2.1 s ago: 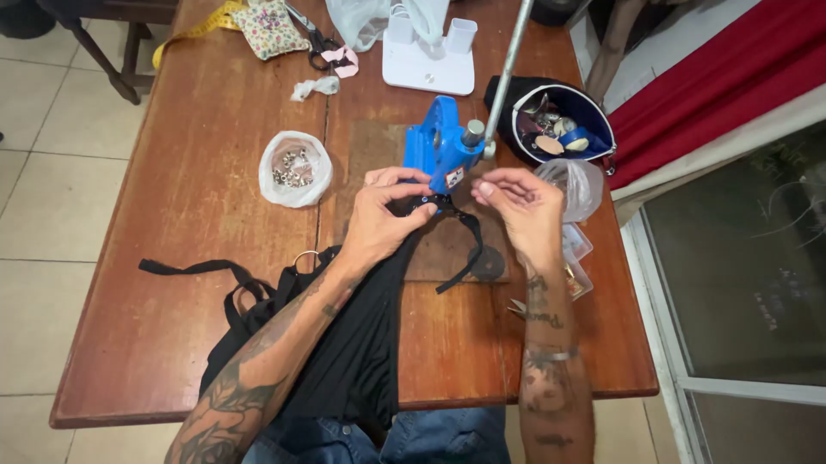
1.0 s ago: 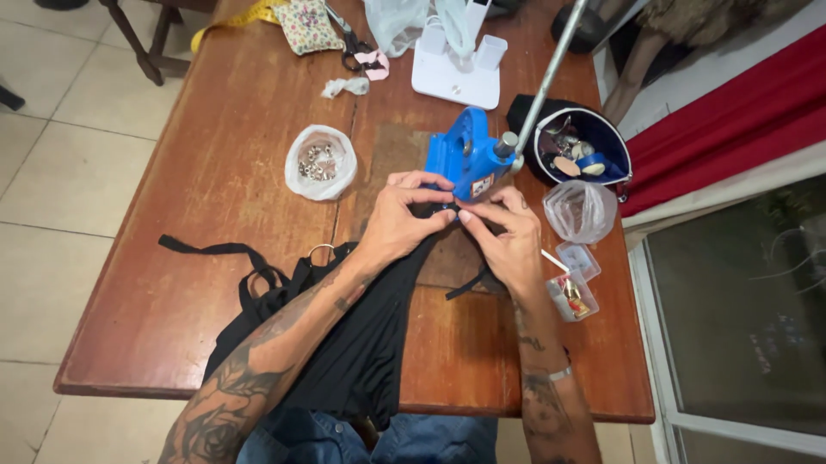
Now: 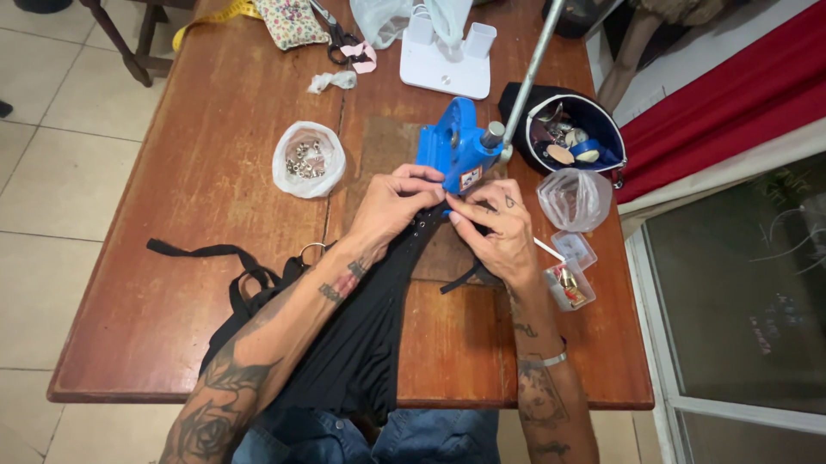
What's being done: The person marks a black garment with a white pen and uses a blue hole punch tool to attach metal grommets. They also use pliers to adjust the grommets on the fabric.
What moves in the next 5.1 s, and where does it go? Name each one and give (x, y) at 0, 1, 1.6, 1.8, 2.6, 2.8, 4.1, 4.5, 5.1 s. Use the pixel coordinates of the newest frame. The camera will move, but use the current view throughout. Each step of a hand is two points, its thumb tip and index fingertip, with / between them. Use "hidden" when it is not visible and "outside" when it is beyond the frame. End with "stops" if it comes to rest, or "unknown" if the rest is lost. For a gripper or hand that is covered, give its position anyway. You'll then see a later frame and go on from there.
metal lever of the blue grommet press: (533, 67) (533, 67) (533, 67) (533, 67) (559, 156) (568, 185) (587, 103) (534, 75) (534, 75)
left hand: (444, 196)/(447, 188) (444, 198)/(445, 189) (442, 197)/(444, 189) (442, 198)/(443, 188) (440, 204)/(446, 200) (440, 199)/(444, 197) (440, 224)/(440, 199) (441, 241)/(418, 186) (417, 237)/(410, 186)

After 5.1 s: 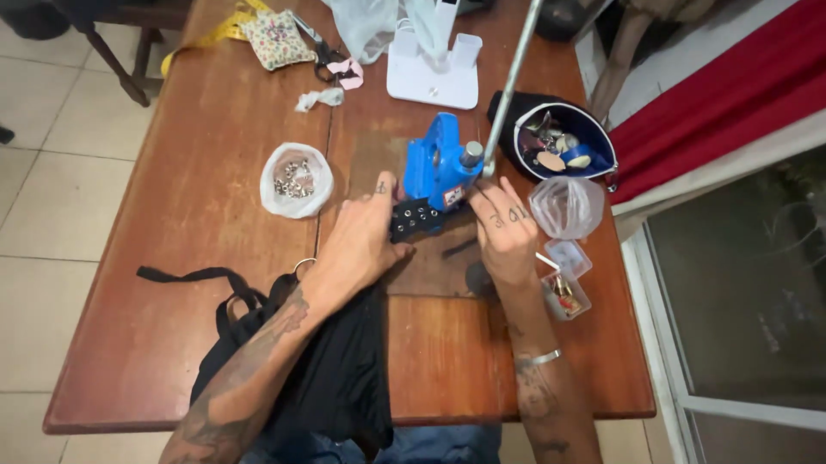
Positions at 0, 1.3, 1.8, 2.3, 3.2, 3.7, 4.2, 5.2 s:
black garment with grommets: (323, 354) (320, 378) (301, 383) (286, 397) (360, 314) (365, 255) (361, 274) (329, 319)
left hand: (409, 250)/(400, 200) (374, 292)/(381, 307) (342, 282)/(353, 285) (337, 294)/(339, 314) (143, 283)/(160, 272) outside/(60, 98) (108, 105)/(146, 161) (145, 292)/(178, 329)
right hand: (474, 202)/(466, 192) (524, 220)/(511, 229) (528, 218)/(514, 228) (542, 207)/(525, 220) outside outside (764, 171)/(740, 210) (524, 207)/(510, 206)

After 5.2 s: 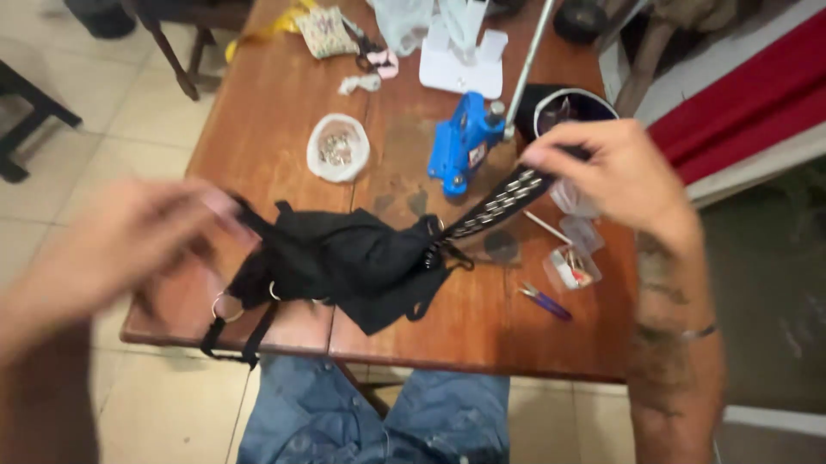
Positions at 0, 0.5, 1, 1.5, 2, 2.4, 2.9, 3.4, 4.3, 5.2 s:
black garment with grommets: (361, 258) (343, 151) (320, 23) (351, 206) (354, 197) (354, 213) stops
white marking pen: (549, 228) (549, 228) (549, 228) (549, 228) (549, 228) (549, 228) (546, 227) (472, 295) (405, 299) (392, 299)

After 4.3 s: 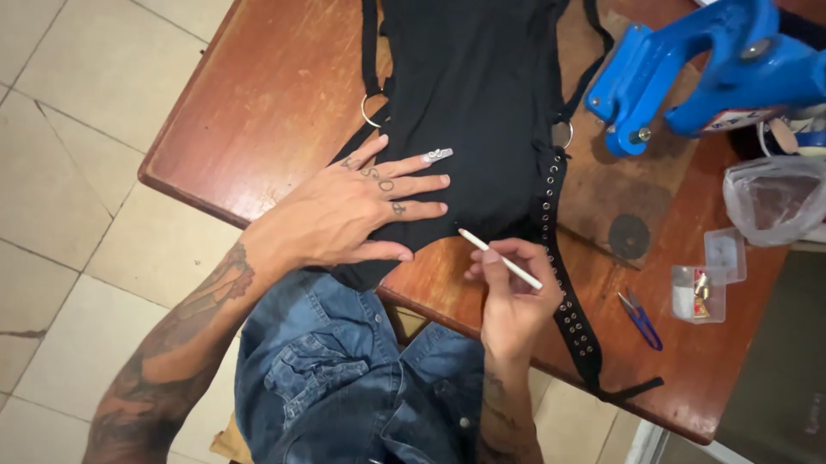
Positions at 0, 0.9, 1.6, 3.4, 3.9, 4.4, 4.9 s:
black garment with grommets: (471, 122) (471, 122) (471, 122) (597, 334) (502, 290) (503, 300) outside
white marking pen: (499, 258) (482, 250) (511, 263) outside (652, 224) (679, 226) (667, 194)
small plastic bag of metal grommets: outside outside outside outside (395, 100) (402, 9) (402, 9)
left hand: (411, 258)/(443, 209) (413, 258)/(443, 207) (413, 257)/(443, 206) (502, 345)/(525, 333) (379, 152)/(415, 113) (434, 277)/(426, 218) outside
right hand: (492, 247)/(492, 250) (471, 244)/(472, 243) (501, 251)/(504, 254) outside (580, 163)/(590, 163) (606, 165)/(612, 169) outside

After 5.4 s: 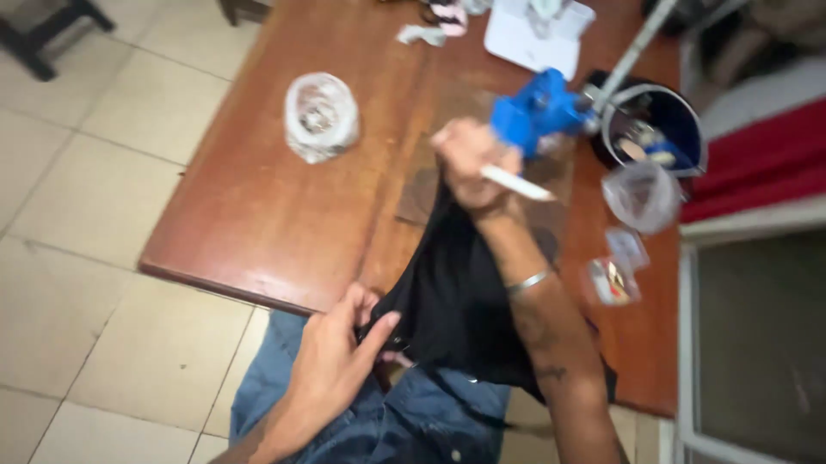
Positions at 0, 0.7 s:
black garment with grommets: (458, 309) (389, 288)
white marking pen: (514, 183) (331, 140)
left hand: (393, 317)/(375, 321) (304, 282)/(281, 265)
right hand: (453, 142)/(447, 139) (298, 179)/(292, 153)

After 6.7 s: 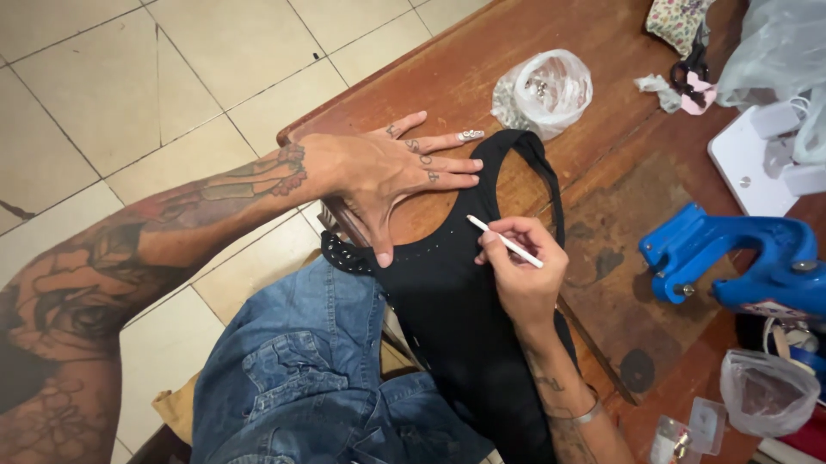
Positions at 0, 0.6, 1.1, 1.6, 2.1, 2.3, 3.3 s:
white marking pen: (505, 241) (495, 243) (490, 244) (508, 223) (500, 226) stops
right hand: (485, 233)/(490, 224) (480, 235)/(483, 227) (476, 241)/(475, 234) (492, 216)/(491, 208) (487, 220)/(490, 214) (486, 219)/(488, 214) (490, 214)/(491, 207)

